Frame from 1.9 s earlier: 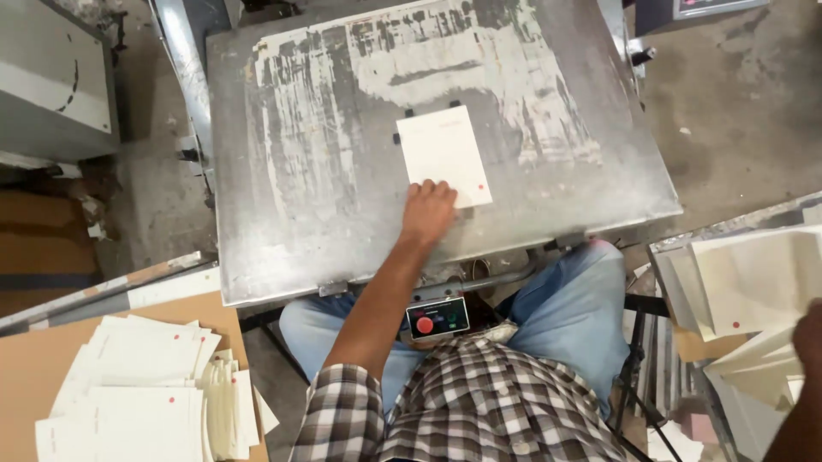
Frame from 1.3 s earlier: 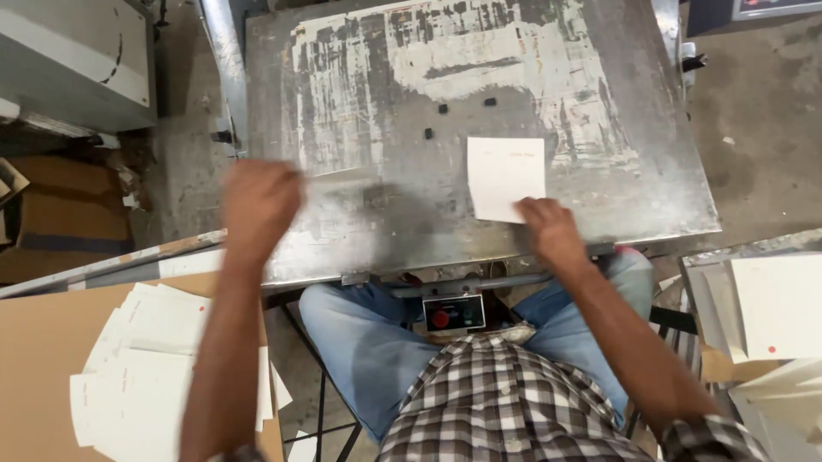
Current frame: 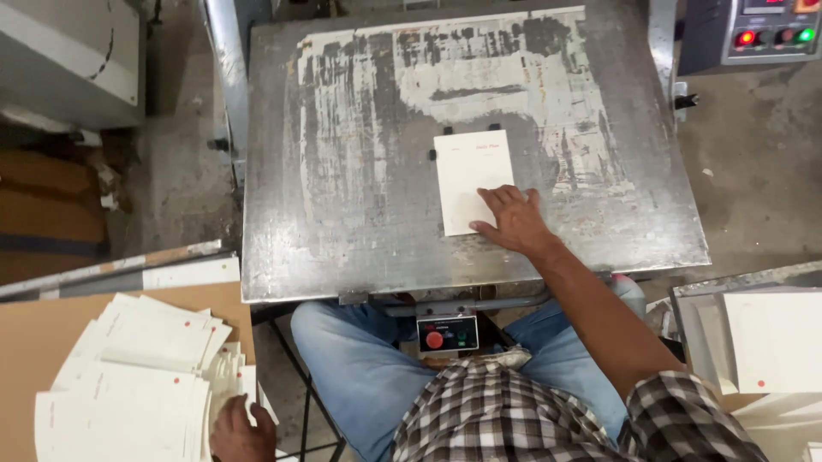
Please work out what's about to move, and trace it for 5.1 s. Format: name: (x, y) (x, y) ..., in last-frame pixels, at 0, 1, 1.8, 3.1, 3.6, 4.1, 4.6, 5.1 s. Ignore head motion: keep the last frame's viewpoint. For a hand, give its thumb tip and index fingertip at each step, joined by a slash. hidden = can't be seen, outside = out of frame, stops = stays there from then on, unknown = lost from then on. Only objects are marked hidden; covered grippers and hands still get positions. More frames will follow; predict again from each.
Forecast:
white printed paper sheet: (475, 181) hidden hidden (401, 182) (228, 326) (118, 417) (142, 408) (142, 408)
white printed paper sheet: (776, 341) (776, 341) (773, 321) (507, 193) (474, 174) (475, 174) (476, 178) (471, 141)
left hand: (252, 404)/(243, 395) (365, 331)/(371, 322) (372, 327)/(377, 317) (325, 185)/(326, 184) unknown
right hand: (474, 226)/(484, 191) (699, 308)/(737, 289) (710, 336)/(741, 319) (536, 243)/(523, 219) (501, 224)/(484, 204) (498, 220)/(484, 204) (468, 212)/(481, 180) (470, 165)/(485, 136)

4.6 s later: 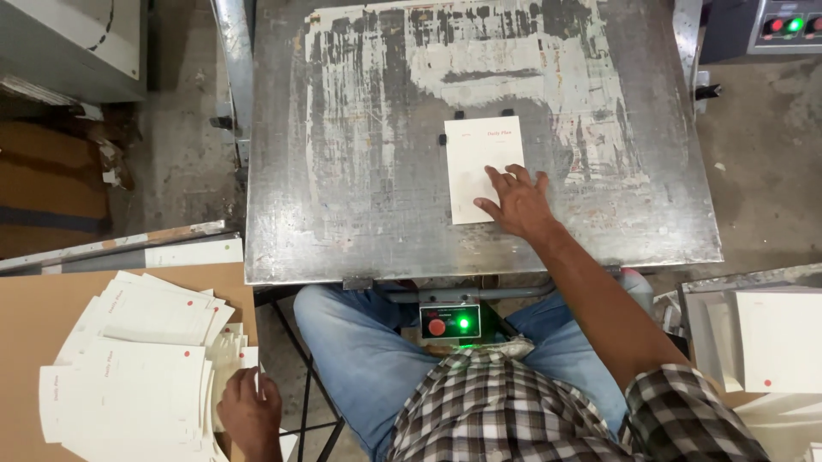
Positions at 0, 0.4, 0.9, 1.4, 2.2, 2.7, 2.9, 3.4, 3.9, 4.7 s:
white printed paper sheet: (485, 168) (495, 128) hidden hidden hidden (498, 164) (498, 170) (68, 312) (122, 394) (160, 388)
white printed paper sheet: (781, 341) (781, 341) (781, 341) (797, 314) (815, 324) (720, 210) (676, 158) (493, 169) (486, 164) (482, 179)
left hand: (261, 376)/(253, 370) (279, 358)/(276, 349) (294, 328)/(290, 325) (306, 323)/(305, 316) (446, 217)/(452, 206) (476, 215)/(480, 210) (452, 197)/(458, 194) (45, 364)/(35, 377) (191, 399)/(196, 408) (288, 370)/(281, 356)
right hand: (478, 202)/(491, 170) (481, 154)/(497, 124) (674, 280)/(698, 269) (722, 325)/(751, 313) (758, 345)/(760, 329) unknown

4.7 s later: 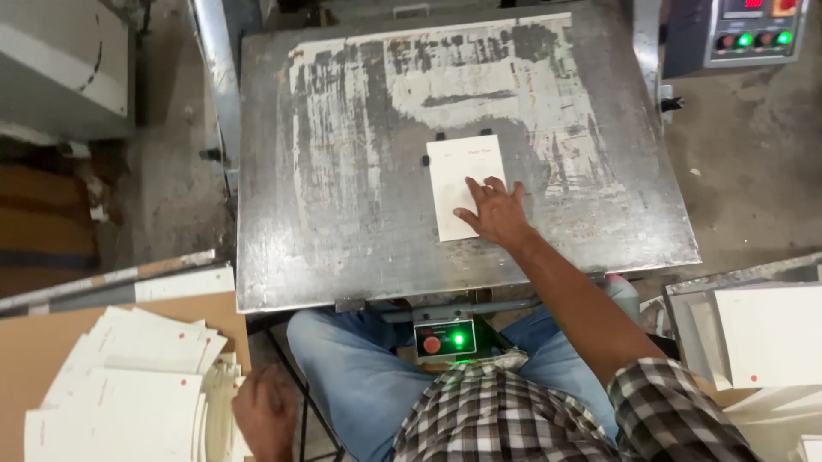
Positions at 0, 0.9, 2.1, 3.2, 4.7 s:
white printed paper sheet: (467, 186) hidden (487, 27) (88, 240) (119, 406)
white printed paper sheet: (772, 336) (772, 336) (800, 319) (489, 184) (475, 182)
left hand: (278, 381)/(270, 367) (369, 326)/(374, 314) (463, 205)/(469, 195) (54, 321)/(47, 337) (297, 359)/(292, 347)
right hand: (457, 211)/(472, 179) (693, 320)/(750, 307) (748, 346)/(750, 337) (514, 238)/(499, 212) (465, 202)/(478, 175)

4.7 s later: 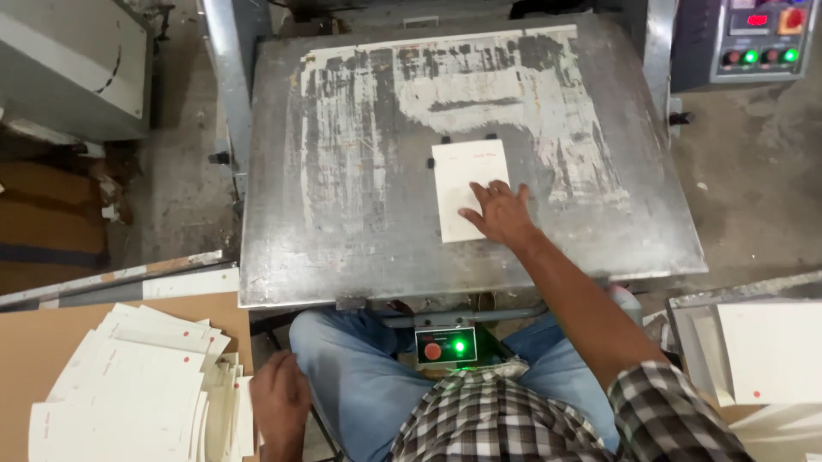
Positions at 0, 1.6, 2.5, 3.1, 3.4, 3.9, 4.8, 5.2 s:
white printed paper sheet: (471, 190) hidden (476, 180) (44, 305) (106, 417) (102, 426) (142, 410) (142, 410)
white printed paper sheet: (773, 353) (787, 326) (814, 242) (473, 192) (467, 184) (469, 185) (455, 133) hidden
left hand: (298, 368)/(292, 356) (373, 320)/(378, 305) (463, 226)/(466, 222) (12, 388)/(8, 380) (122, 435)/(126, 448) (178, 417)/(182, 429) (229, 396)/(218, 388) (284, 354)/(278, 340)
right hand: (462, 210)/(476, 183) (714, 347)/(733, 329) (800, 283)/(795, 279) (499, 240)/(481, 220) (499, 232)/(478, 212) (497, 228)/(479, 211) (468, 174)/(471, 135) (481, 184)/(484, 158)

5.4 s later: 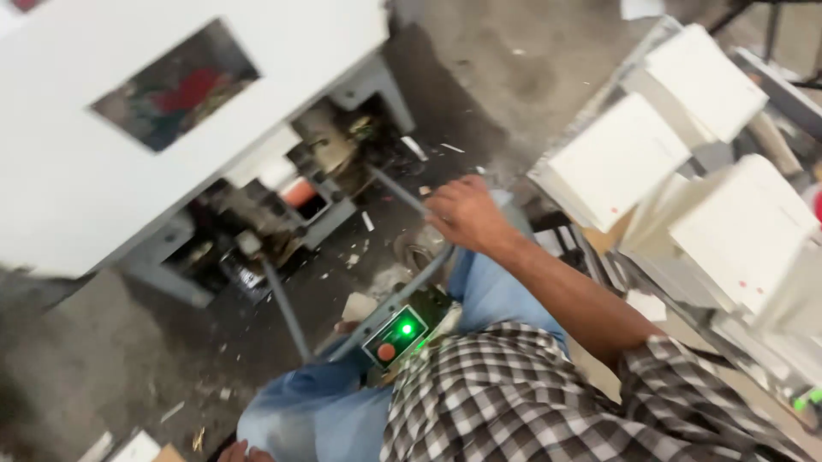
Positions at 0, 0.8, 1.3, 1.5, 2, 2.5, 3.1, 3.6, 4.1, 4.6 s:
white printed paper sheet: hidden hidden (279, 165) (308, 197) (213, 247) outside outside outside stops
white printed paper sheet: (619, 159) (626, 162) (633, 155) (639, 147) (430, 134) (318, 202) (310, 200) (313, 204) (217, 116) hidden
left hand: (246, 439)/(237, 434) (271, 403)/(266, 394) (328, 237)/(320, 225) (350, 241)/(326, 218) (183, 276)/(182, 275) outside outside outside outside outside/(213, 461)
right hand: (432, 221)/(431, 208) (588, 205)/(601, 177) (613, 196)/(606, 184) (645, 180)/(640, 178) (487, 170)/(469, 160) (377, 227)/(350, 218) (366, 220)/(346, 215) (368, 241)/(344, 217) (275, 175)/(256, 138) (545, 206)/(569, 169)

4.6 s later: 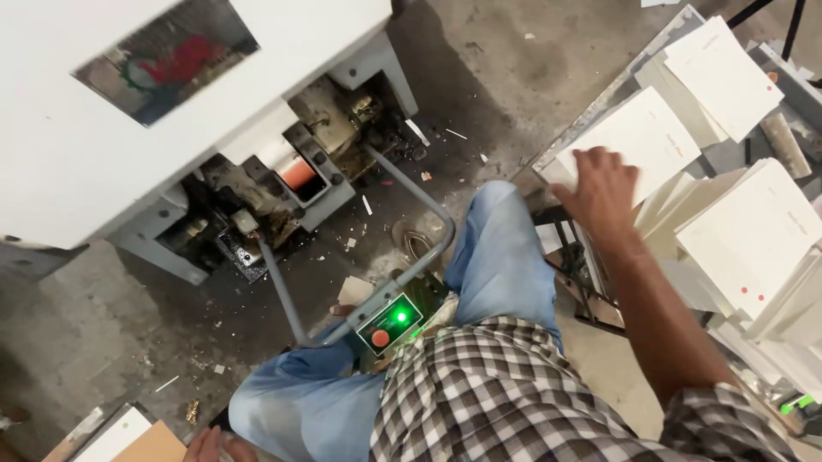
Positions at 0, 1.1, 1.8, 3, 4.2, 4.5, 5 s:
white printed paper sheet: hidden (172, 46) (277, 190) outside hidden hidden hidden
white printed paper sheet: (632, 148) (647, 141) (462, 88) (304, 182) hidden hidden hidden
left hand: (223, 438)/(213, 434) (276, 242)/(272, 230) (258, 223)/(259, 229) outside (251, 426)/(246, 420) (265, 397)/(261, 388) (270, 400)/(266, 390)
right hand: (550, 189)/(577, 152) (611, 188)/(612, 166) (509, 142)/(497, 128) (364, 201)/(341, 196) (414, 172)/(412, 151) (568, 189)/(600, 148) (588, 197)/(604, 161)

